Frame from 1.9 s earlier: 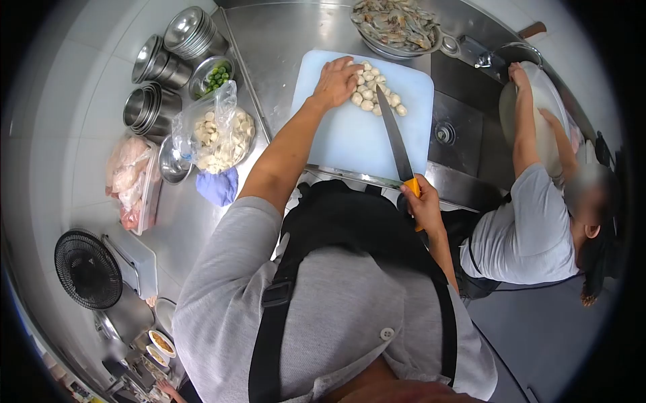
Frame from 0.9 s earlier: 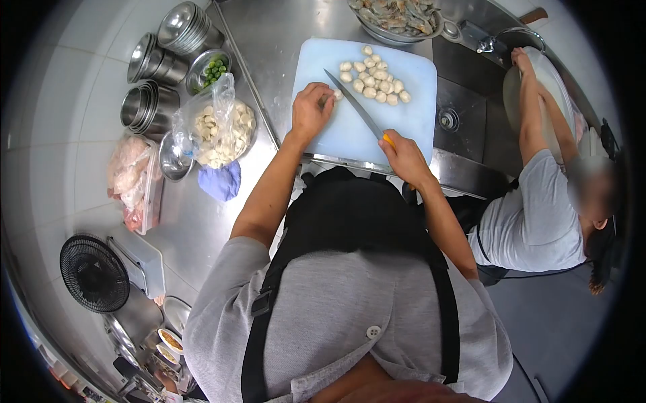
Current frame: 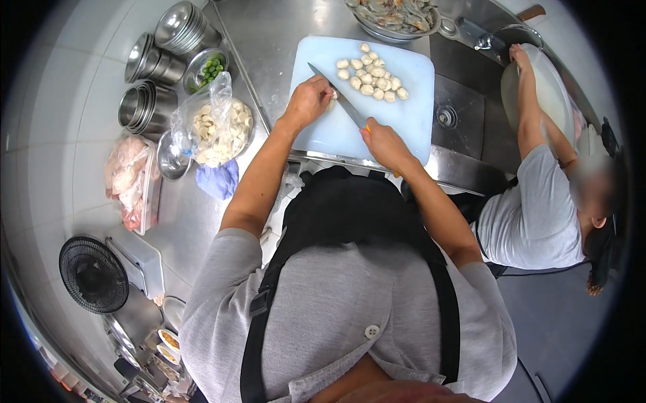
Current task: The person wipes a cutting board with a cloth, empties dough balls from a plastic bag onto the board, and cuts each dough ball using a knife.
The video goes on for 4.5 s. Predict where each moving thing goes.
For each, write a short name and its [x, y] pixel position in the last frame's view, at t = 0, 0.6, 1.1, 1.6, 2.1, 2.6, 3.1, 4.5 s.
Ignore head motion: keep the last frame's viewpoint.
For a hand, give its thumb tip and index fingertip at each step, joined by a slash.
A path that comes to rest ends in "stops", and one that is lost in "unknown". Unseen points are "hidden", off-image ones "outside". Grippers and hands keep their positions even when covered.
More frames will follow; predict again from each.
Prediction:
knife with orange handle: [356, 117] [360, 118] [355, 124] [349, 119] [349, 125] [344, 132] [340, 132] [350, 147]
white dough ball: [333, 95] [328, 103] [325, 104] [321, 105] [321, 105] [311, 112] [305, 110] [319, 91]
left hand: [328, 94]/[327, 93] [324, 111]/[318, 95] [321, 107]/[317, 102] [305, 107]/[304, 103] [302, 110]/[300, 106] [302, 112]/[299, 110] [309, 116]/[302, 107] [325, 88]/[320, 80]
right hand: [363, 131]/[372, 132] [372, 137]/[381, 136] [366, 142]/[375, 140] [358, 135]/[368, 132] [361, 143]/[371, 142] [357, 151]/[367, 149] [350, 145]/[356, 141] [359, 160]/[356, 148]

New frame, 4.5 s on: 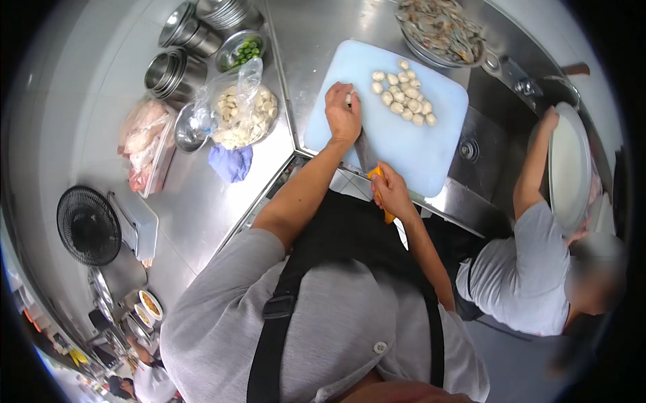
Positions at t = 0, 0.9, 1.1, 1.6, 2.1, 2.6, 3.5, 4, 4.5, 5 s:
knife with orange handle: [367, 161] [381, 142] [394, 153] [394, 147] [391, 148] [431, 154] [397, 142] [391, 140] [393, 121] [377, 139]
white dough ball: hidden hidden hidden hidden hidden [377, 89] [375, 110] [373, 112] [368, 113] [356, 117]
left hand: [356, 96]/[353, 87] [236, 96]/[239, 90] [254, 78]/[254, 73] [293, 76]/[288, 67] [225, 105]/[216, 91] [383, 102]/[383, 79] [368, 113]/[370, 106] [367, 112]/[366, 110] [359, 117]/[360, 103] [352, 122]/[350, 111]
right hand: [372, 176]/[373, 163] [389, 169]/[389, 155] [399, 179]/[403, 163] [400, 176]/[402, 161] [397, 175]/[399, 162] [428, 187]/[433, 174] [402, 164]/[405, 155] [395, 165]/[401, 159] [395, 147]/[403, 146] [382, 166]/[391, 163]

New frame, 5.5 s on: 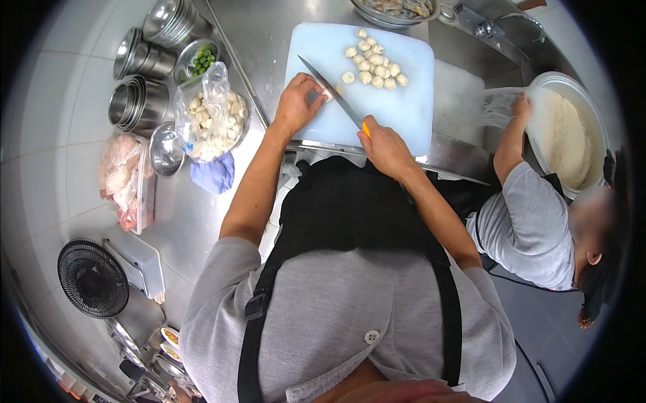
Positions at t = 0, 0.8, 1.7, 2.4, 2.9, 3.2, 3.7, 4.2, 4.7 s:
knife with orange handle: [349, 111] [378, 93] [382, 93] [352, 115] [348, 118] [339, 111] [389, 84] [361, 109] [348, 116]
white dough ball: hidden hidden [346, 61] [324, 97] [323, 99] [323, 97] hidden hidden hidden
white dough ball: hidden hidden hidden hidden hidden hidden [354, 73] [320, 97] [319, 99]
left hand: [324, 98]/[318, 90] [338, 67]/[334, 61] [346, 64]/[347, 55] [318, 102]/[316, 100] [318, 103]/[316, 101] [318, 101]/[318, 98] [356, 79]/[356, 68] [321, 101]/[318, 94] [319, 101]/[315, 99]
right hand: [361, 135]/[370, 131] [384, 115]/[392, 115] [384, 116]/[394, 115] [363, 135]/[372, 132] [359, 140]/[369, 137] [348, 128]/[356, 124] [391, 104]/[401, 106] [369, 129]/[377, 127] [358, 137]/[367, 132]

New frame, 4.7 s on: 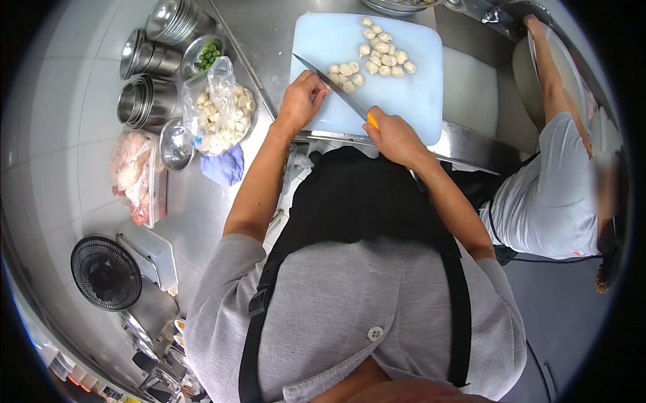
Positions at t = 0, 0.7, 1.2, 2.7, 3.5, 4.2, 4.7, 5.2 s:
knife with orange handle: [355, 106] [361, 88] [393, 77] [353, 88] [355, 95] [357, 99] [353, 87] [339, 103]
white dough ball: hidden hidden [339, 42] [336, 85] hidden hidden hidden hidden
white dough ball: hidden hidden hidden hidden [336, 68] [336, 88] stops
left hand: [325, 91]/[321, 89] [335, 80]/[333, 76] [343, 51]/[336, 37] [330, 84]/[330, 82] [342, 77]/[337, 66] [333, 92]/[330, 89] [335, 89]/[335, 86] [349, 27]/[367, 18]
right hand: [366, 126]/[375, 121] [369, 106]/[377, 103] [395, 100]/[404, 101] [360, 106]/[369, 103] [366, 115]/[372, 111] [371, 122]/[379, 118] [360, 104]/[369, 98] [351, 122]/[358, 116]

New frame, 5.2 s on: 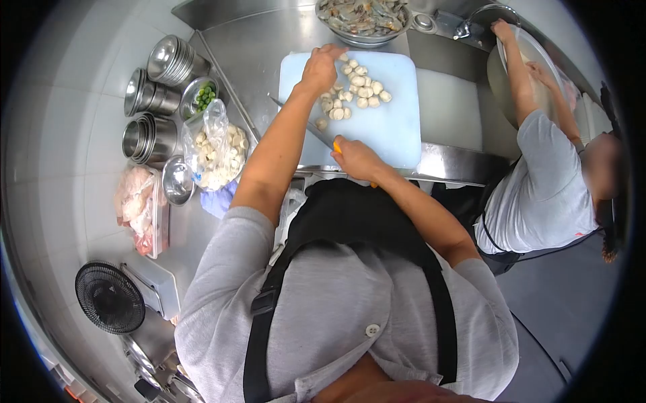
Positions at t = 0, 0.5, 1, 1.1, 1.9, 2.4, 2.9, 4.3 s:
knife with orange handle: [322, 137] [339, 119] [340, 127] [339, 129] [338, 116] [326, 128] [338, 123] [325, 132]
white dough ball: [342, 56] [311, 94] [318, 115] [317, 116] [318, 112] hidden hidden hidden
white dough ball: hidden hidden [345, 69] [345, 69] [345, 69] [339, 64] [318, 117] hidden
left hand: [327, 65]/[342, 55] [315, 97]/[310, 88] [313, 120]/[312, 117] [315, 122]/[312, 117] [308, 101]/[310, 97] [341, 69]/[338, 59] [315, 122]/[313, 118] [359, 83]/[354, 71]
right hand: [334, 154]/[340, 148] [348, 138]/[354, 134] [351, 146]/[359, 142] [351, 148]/[359, 143] [345, 135]/[353, 132] [339, 146]/[345, 142] [349, 142]/[357, 138] [336, 150]/[342, 145]

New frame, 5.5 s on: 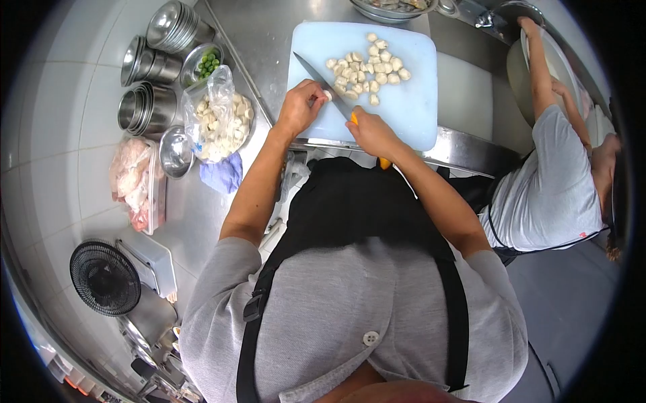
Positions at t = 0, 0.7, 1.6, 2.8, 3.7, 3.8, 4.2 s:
knife with orange handle: [341, 105] [336, 108] [350, 102] [338, 112] [355, 100] [356, 102] [352, 105]
white dough ball: [371, 37] [372, 36] [328, 95] hidden hidden hidden hidden
white dough ball: hidden hidden hidden [374, 59] [332, 91] stops
left hand: [324, 99]/[322, 97] [358, 44]/[371, 34] [324, 100]/[324, 97] [367, 66]/[376, 58] [333, 98]/[329, 90] [329, 97]/[326, 92] [327, 96]/[325, 93]
right hand: [349, 124]/[357, 120] [348, 129]/[355, 124] [361, 123]/[369, 118] [349, 132]/[355, 126] [364, 120]/[370, 116] [364, 121]/[372, 117] [362, 125]/[369, 121]

